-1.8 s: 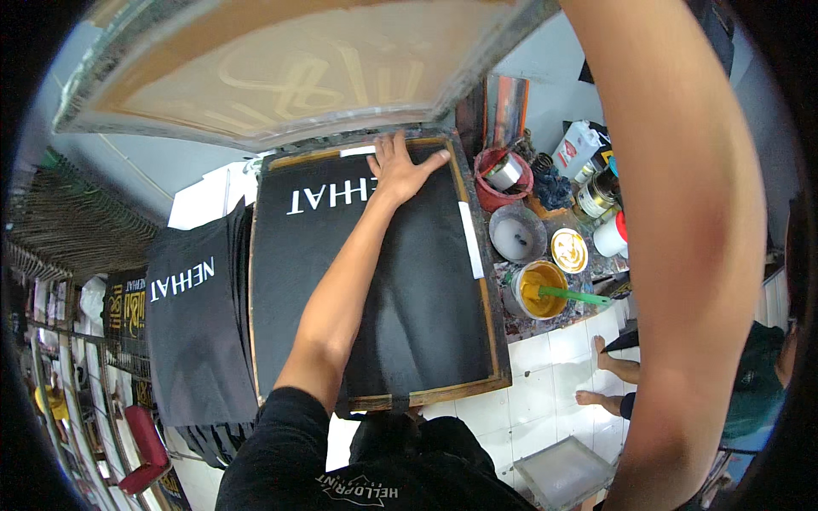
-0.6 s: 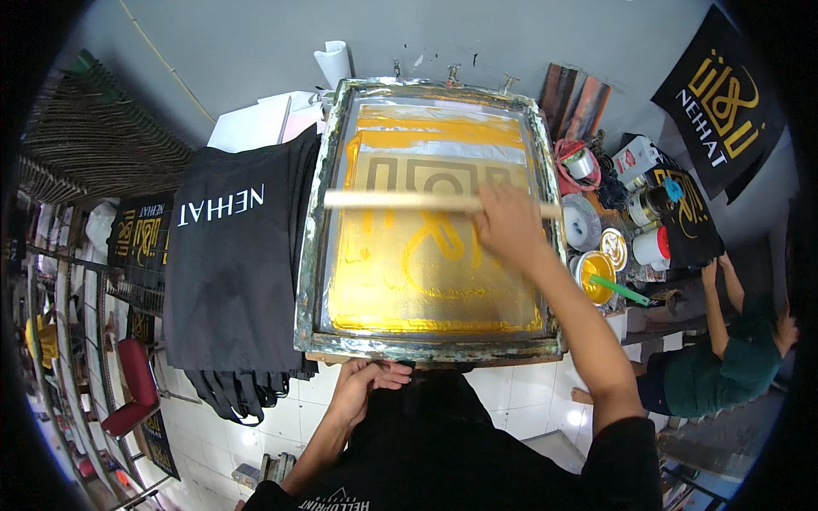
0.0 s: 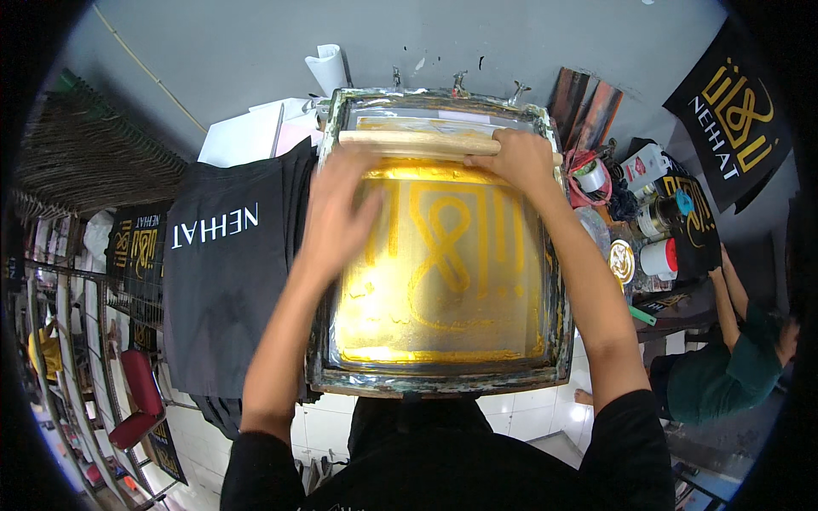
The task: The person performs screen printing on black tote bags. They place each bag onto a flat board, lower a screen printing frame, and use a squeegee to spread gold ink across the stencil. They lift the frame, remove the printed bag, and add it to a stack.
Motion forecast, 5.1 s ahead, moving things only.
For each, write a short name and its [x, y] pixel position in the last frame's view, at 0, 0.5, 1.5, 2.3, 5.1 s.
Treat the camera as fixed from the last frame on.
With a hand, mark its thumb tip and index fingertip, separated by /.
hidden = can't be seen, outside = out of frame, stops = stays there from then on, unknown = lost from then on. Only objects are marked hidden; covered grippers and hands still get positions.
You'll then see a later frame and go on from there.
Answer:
screen printing frame: [441, 240] [441, 240] [441, 240] [512, 38] [511, 20]
wooden squeegee: [447, 147] [447, 200] [450, 365] hidden hidden
black tote bag: [233, 275] [233, 275] [233, 275] [233, 275] [471, 259]
left hand: [385, 190]/[377, 157] [379, 204]/[372, 188] [363, 381]/[304, 343] [288, 303]/[281, 292] [558, 137]/[509, 98]
right hand: [469, 163]/[502, 147] [473, 216]/[509, 198] [506, 371]/[511, 356] unknown

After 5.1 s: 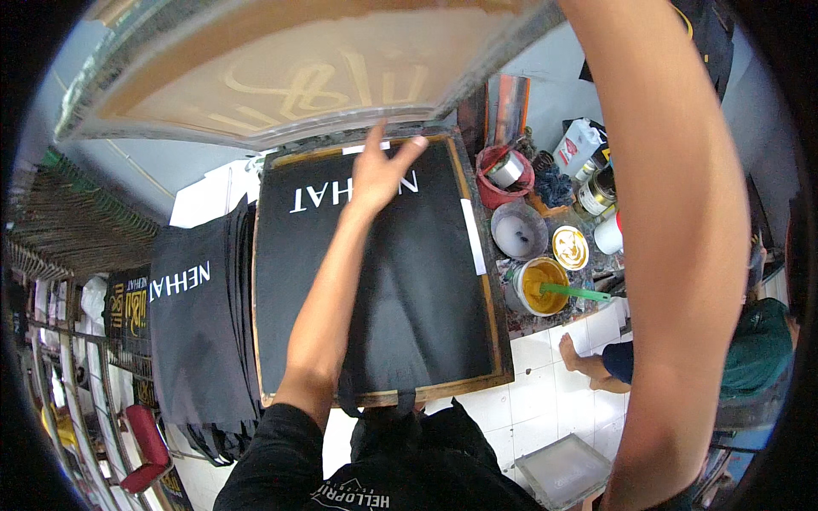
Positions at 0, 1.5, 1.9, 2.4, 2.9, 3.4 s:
screen printing frame: [313, 64] [366, 263] [366, 263] [366, 263] [366, 263] [339, 223]
wooden squeegee: hidden [350, 162] [351, 193] [352, 277] [365, 369] [303, 329]
black tote bag: [377, 275] hidden hidden hidden hidden [333, 401]
left hand: [425, 141]/[385, 120] [314, 397]/[335, 401] [293, 210]/[288, 197] [294, 293]/[287, 278] [304, 390]/[291, 359] [230, 391]/[136, 347]
right hand: outside [373, 173]/[394, 143] [370, 206]/[404, 183] [381, 288]/[418, 262] [424, 371]/[425, 359] [443, 323]/[425, 297]

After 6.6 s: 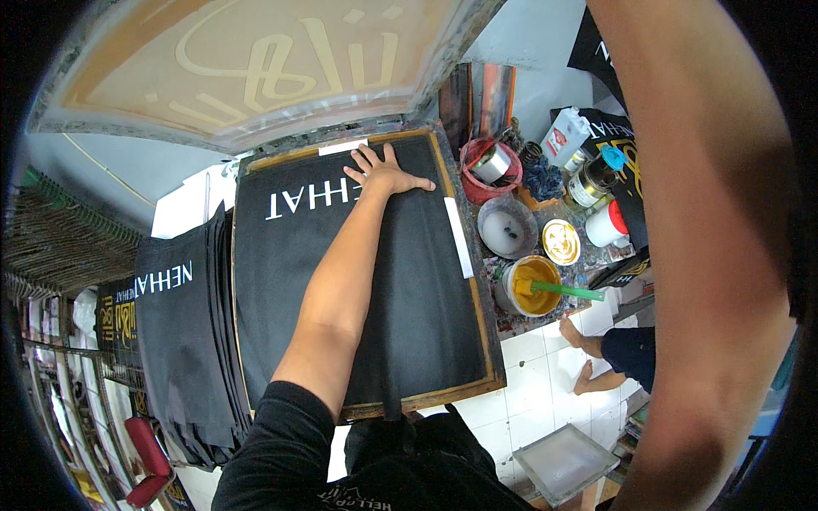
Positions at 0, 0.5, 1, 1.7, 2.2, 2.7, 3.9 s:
screen printing frame: hidden [269, 138] [344, 261] [346, 267] stops
wooden squeegee: hidden [168, 83] [345, 345] [332, 262] [326, 170] [327, 210] [344, 388]
black tote bag: [360, 275] [347, 317] hidden hidden hidden hidden hidden
left hand: [434, 189]/[383, 146] [204, 283]/[238, 226] [321, 409]/[334, 404] [325, 421]/[338, 413] [297, 386]/[309, 387] [269, 232]/[262, 220] [288, 418]/[207, 383]

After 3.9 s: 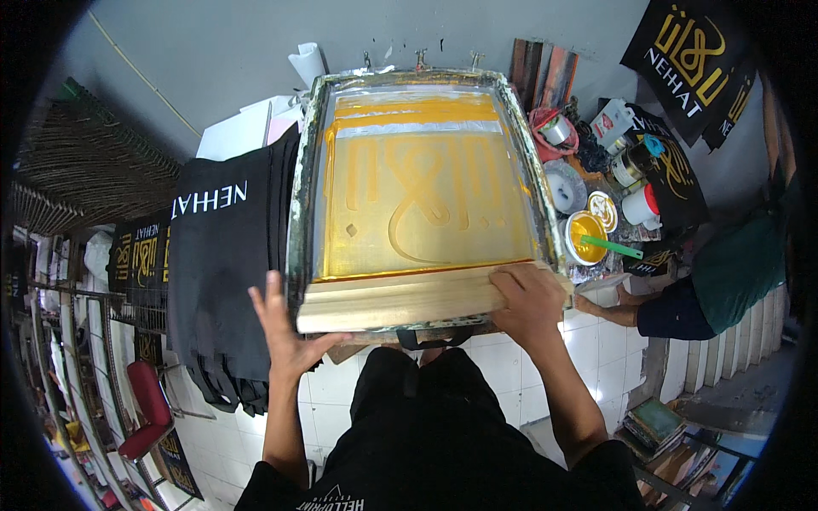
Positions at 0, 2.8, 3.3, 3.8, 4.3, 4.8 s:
screen printing frame: [422, 194] hidden hidden [417, 4] [421, 188] [419, 195]
wooden squeegee: [428, 299] hidden hidden hidden [432, 259] [432, 295]
black tote bag: [224, 255] [423, 220] [426, 218] [448, 204] hidden hidden
left hand: [353, 338]/[278, 283] [506, 149]/[467, 102] [507, 144]/[461, 100] [511, 94]/[470, 74] [385, 328]/[395, 329] [389, 340]/[400, 333]

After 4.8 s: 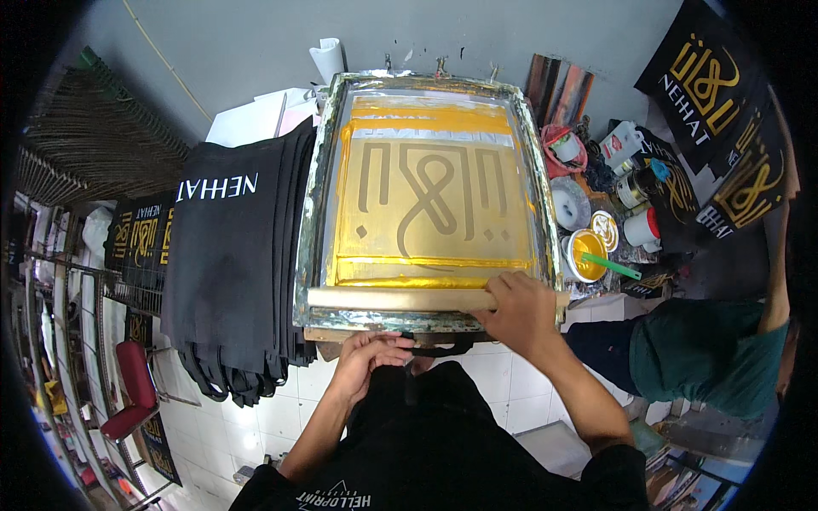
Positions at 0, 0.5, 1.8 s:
wooden squeegee: [435, 300] [431, 128] [430, 218]
left hand: [388, 342]/[399, 335] [383, 340]/[401, 332] [365, 223]/[359, 207]
right hand: [472, 311]/[493, 294] [454, 144]/[477, 125] [457, 232]/[491, 216]

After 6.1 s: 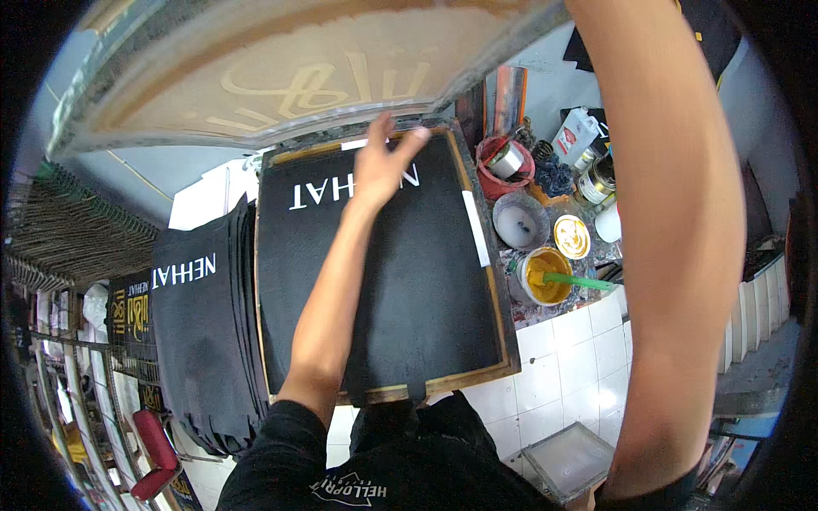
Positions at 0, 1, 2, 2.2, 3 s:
wooden squeegee: hidden [376, 370] [344, 175] [350, 196] [369, 361]
left hand: [423, 140]/[384, 115] [348, 401]/[357, 394] [292, 194]/[281, 176] [295, 215]/[288, 203] [304, 377]/[301, 361]

